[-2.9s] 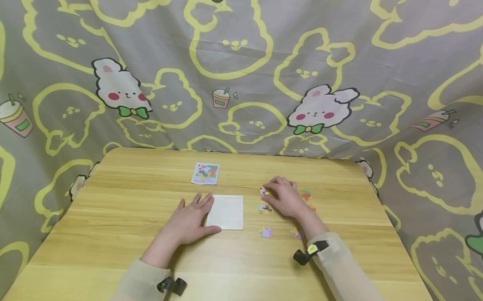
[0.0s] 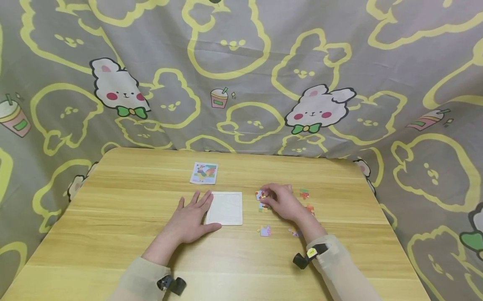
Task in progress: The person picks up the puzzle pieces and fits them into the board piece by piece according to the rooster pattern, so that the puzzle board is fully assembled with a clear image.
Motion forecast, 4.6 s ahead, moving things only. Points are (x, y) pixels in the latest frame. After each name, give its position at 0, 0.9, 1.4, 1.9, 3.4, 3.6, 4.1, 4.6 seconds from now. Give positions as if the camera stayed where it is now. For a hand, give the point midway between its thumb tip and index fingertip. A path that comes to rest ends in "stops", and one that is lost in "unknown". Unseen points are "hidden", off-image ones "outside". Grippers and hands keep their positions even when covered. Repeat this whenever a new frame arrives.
pink and white puzzle piece with rooster head: (261, 195) (256, 193) (247, 193) (238, 194) (223, 197) (220, 197) stops
right hand: (260, 197) (256, 195) (249, 195) (239, 196) (223, 197) (220, 199) (217, 199) (215, 199)

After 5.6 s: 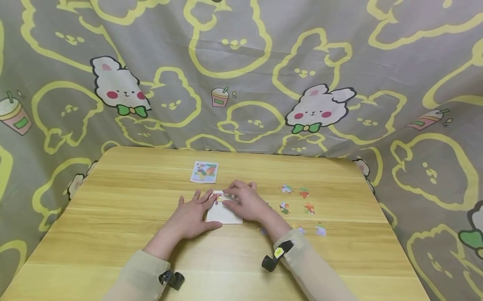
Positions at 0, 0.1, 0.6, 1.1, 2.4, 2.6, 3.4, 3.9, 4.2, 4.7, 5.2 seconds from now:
right hand: (222, 198) (224, 198) (242, 197) (261, 194) (286, 190) (287, 191) (284, 192) (283, 193) stops

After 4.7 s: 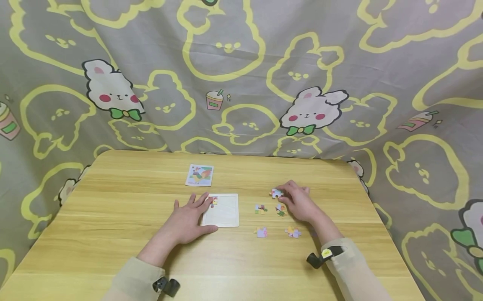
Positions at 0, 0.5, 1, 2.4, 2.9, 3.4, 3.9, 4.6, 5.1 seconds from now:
light blue puzzle piece: (276, 193) (274, 191) (265, 190) (225, 200) stops
right hand: (277, 195) (276, 193) (266, 192) (227, 200) (222, 201) (222, 200) (221, 200) (226, 200) (252, 197)

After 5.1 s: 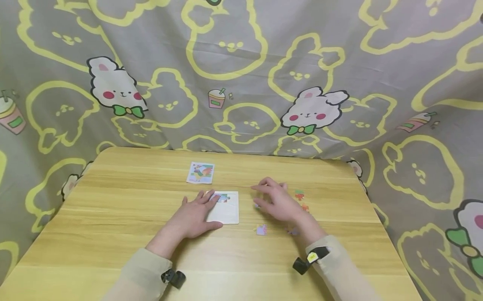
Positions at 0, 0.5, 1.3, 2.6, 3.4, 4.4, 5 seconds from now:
green and red-orange puzzle piece: (299, 195) (299, 195) (299, 195) (300, 194) (298, 193) (285, 192) (270, 191)
right hand: (253, 195) (274, 195) (295, 196) (300, 196) (301, 193) (287, 193) (270, 193)

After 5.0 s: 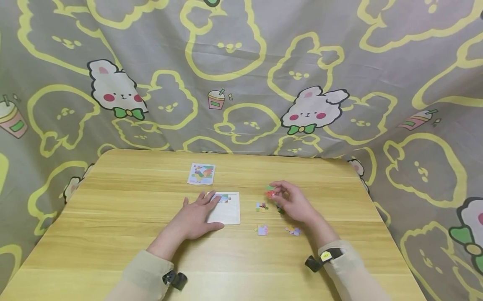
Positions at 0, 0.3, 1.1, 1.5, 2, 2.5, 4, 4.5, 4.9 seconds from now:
green and red-orange puzzle piece: (271, 191) (263, 192) (240, 198) (234, 199) stops
right hand: (271, 193) (264, 193) (240, 199) (235, 199) stops

